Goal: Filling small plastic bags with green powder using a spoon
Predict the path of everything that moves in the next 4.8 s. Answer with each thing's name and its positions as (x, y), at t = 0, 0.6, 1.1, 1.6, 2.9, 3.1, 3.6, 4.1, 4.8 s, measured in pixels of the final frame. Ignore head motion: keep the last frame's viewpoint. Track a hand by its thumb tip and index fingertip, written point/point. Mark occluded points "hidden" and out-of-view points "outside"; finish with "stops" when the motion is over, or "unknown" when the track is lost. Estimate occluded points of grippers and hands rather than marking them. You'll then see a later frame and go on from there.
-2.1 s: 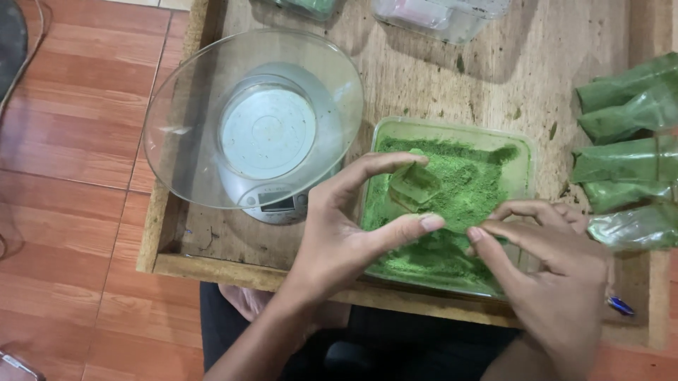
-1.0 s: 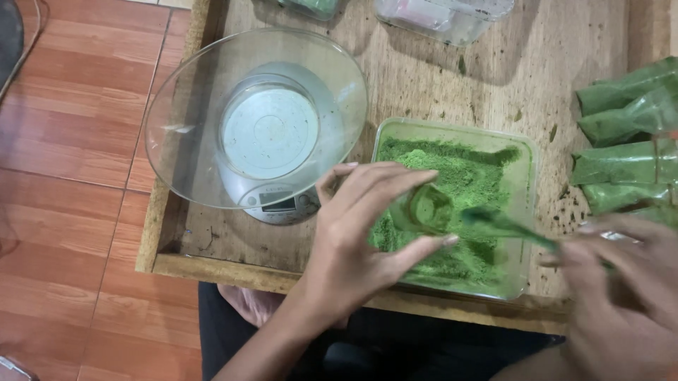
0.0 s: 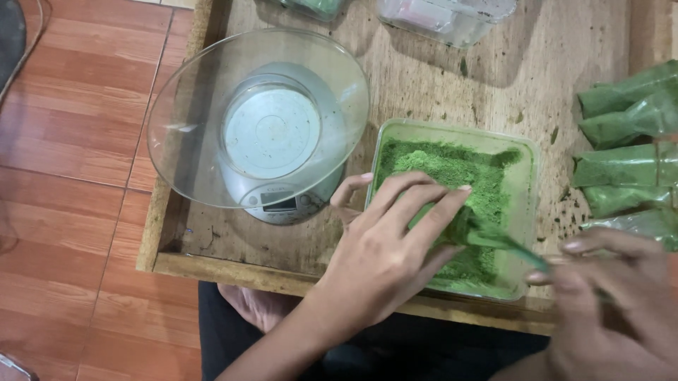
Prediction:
small clear plastic bag: (449, 224) (412, 215) (441, 227) (428, 223) (421, 232) (379, 232) (422, 234) (429, 235) (416, 230)
green plastic spoon: (511, 246) (463, 248) (547, 239) (533, 235) (558, 245) (463, 239) (528, 237) (559, 245) (462, 245)
left hand: (465, 243)/(464, 190) (444, 252)/(426, 179) (453, 250)/(449, 195) (462, 258)/(440, 180) (450, 263)/(432, 192) (372, 237)/(412, 185) (448, 264)/(429, 193) (456, 270)/(441, 193) (449, 268)/(428, 196)
right hand: (561, 258)/(550, 258) (470, 233)/(471, 236) (615, 253)/(600, 239) (603, 248)/(589, 248) (645, 276)/(629, 269) (494, 237)/(497, 232) (611, 236)/(593, 240) (651, 278)/(629, 263) (474, 227)/(474, 231)

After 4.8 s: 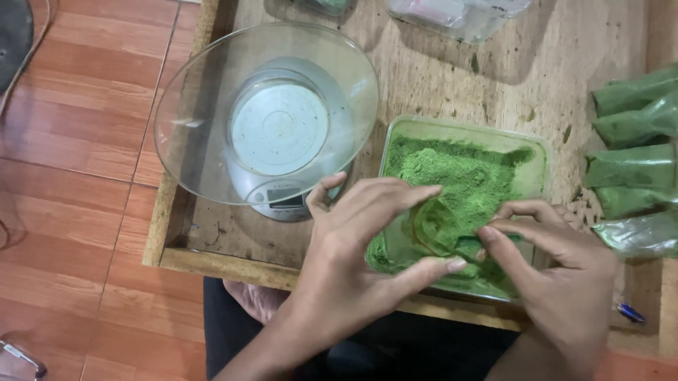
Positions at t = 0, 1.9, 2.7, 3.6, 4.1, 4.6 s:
small clear plastic bag: (427, 228) (453, 239) (418, 227) (425, 219) (425, 229) (457, 240)
green plastic spoon: (471, 243) (522, 259) (478, 237) (484, 237) (477, 242) (539, 262)
left hand: (461, 266)/(440, 194) (463, 258)/(462, 201) (450, 266)/(434, 184) (454, 257)/(442, 183) (453, 270)/(440, 192) (465, 263)/(465, 206)
right hand: (484, 226)/(484, 229) (604, 293)/(608, 265) (499, 224)/(497, 226) (519, 234)/(519, 232) (497, 229)/(496, 231) (604, 315)/(598, 276)

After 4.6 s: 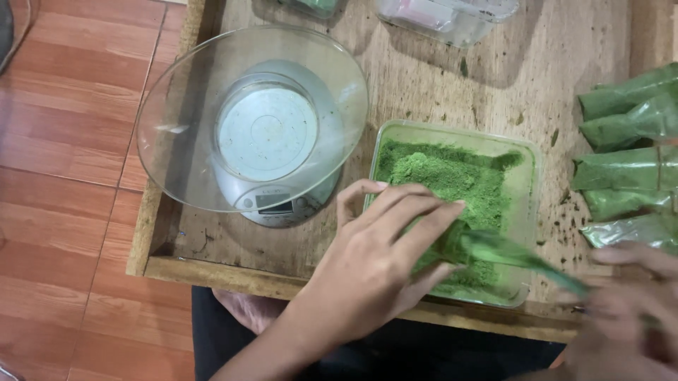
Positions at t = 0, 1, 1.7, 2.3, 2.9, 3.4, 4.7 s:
small clear plastic bag: (449, 242) (417, 241) (438, 231) (426, 224) (451, 232) (437, 225) (449, 237)
green plastic spoon: (530, 261) (488, 234) (557, 249) (477, 238) (550, 248) (534, 248) (504, 252)
left hand: (457, 266)/(457, 208) (446, 288)/(439, 203) (451, 259)/(448, 198) (457, 267)/(444, 181) (462, 265)/(460, 196) (456, 258)/(449, 187) (458, 250)/(458, 212)
right hand: (593, 314)/(588, 275) (516, 221)/(509, 227) (641, 272)/(625, 252) (492, 226)/(490, 228) (624, 252)/(616, 244) (595, 271)/(586, 272) (561, 272)/(551, 268)

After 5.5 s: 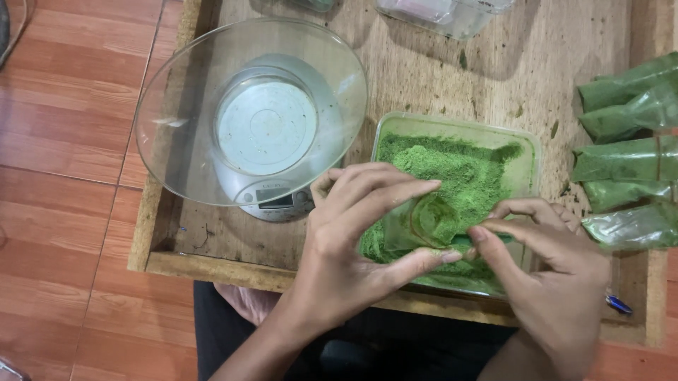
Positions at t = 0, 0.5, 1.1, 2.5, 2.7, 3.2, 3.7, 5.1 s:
small clear plastic bag: (424, 222) (442, 224) (413, 227) (409, 214) (407, 212) (433, 226) (411, 218) (442, 227)
green plastic spoon: (464, 239) (540, 241) (472, 230) (476, 235) (462, 232) (552, 242) (521, 232) (562, 242)
left hand: (456, 254)/(434, 188) (451, 243)/(443, 192) (446, 257)/(420, 191) (440, 240)/(415, 180) (440, 238)/(415, 180) (448, 250)/(440, 194) (447, 249)/(424, 182) (457, 251)/(447, 200)
right hand: (473, 224)/(475, 226) (619, 251)/(605, 252) (490, 216)/(492, 225) (502, 229)/(501, 229) (475, 221)/(474, 223) (617, 249)/(630, 238) (570, 249)/(575, 248) (641, 268)/(628, 260)

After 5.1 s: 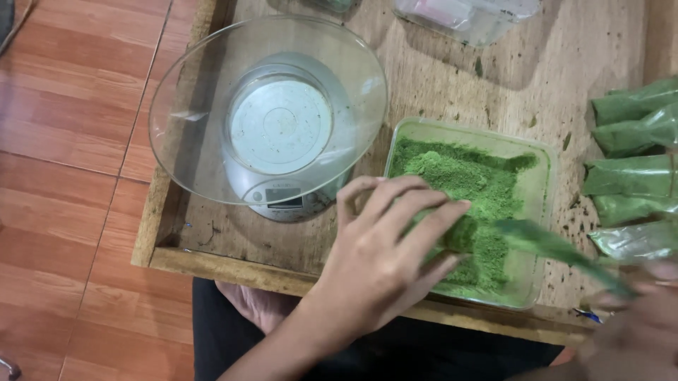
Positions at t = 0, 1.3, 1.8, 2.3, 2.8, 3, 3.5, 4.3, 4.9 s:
small clear plastic bag: (453, 234) (465, 239) (439, 220) (437, 224) (454, 227) (456, 230) (437, 221) (448, 230) (452, 226)
green plastic spoon: (564, 252) (523, 259) (477, 242) (478, 247) (551, 250) (509, 250) (488, 250) (546, 244) (517, 237)
left hand: (468, 258)/(461, 207) (473, 253)/(478, 212) (463, 260)/(454, 183) (466, 261)/(451, 188) (458, 249)/(462, 199) (463, 244)/(465, 201) (469, 260)/(456, 183) (459, 263)/(460, 195) (465, 254)/(464, 195)
right hand: (641, 281)/(629, 273) (589, 287)/(584, 274) (494, 236)/(494, 237) (490, 238)/(491, 232) (634, 258)/(630, 251) (562, 269)/(548, 267) (510, 243)/(507, 247) (614, 245)/(600, 248) (568, 241)/(552, 246)

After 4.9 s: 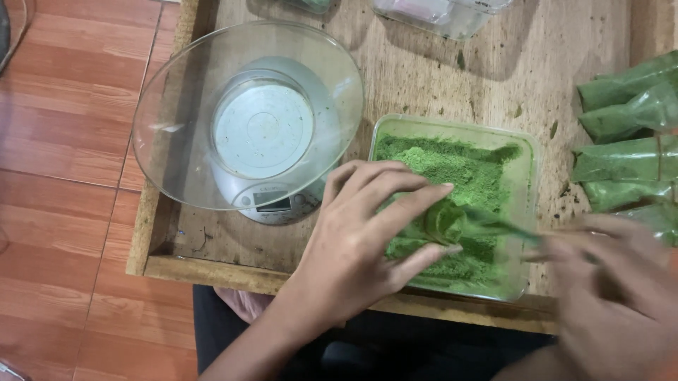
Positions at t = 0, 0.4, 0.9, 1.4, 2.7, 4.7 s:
small clear plastic bag: (436, 220) (424, 214) (433, 220) (413, 221) (433, 226) (399, 238)
green plastic spoon: (506, 229) (460, 236) (552, 239) (543, 233) (563, 246) (521, 241)
left hand: (451, 248)/(445, 189) (442, 243)/(432, 181) (440, 246)/(438, 190) (443, 254)/(430, 187) (448, 252)/(444, 195) (430, 283)/(413, 195)
right hand: (557, 230)/(542, 236) (467, 226)/(464, 233) (631, 244)/(619, 247) (611, 245)/(611, 236) (581, 292)/(636, 274) (592, 238)/(575, 252)

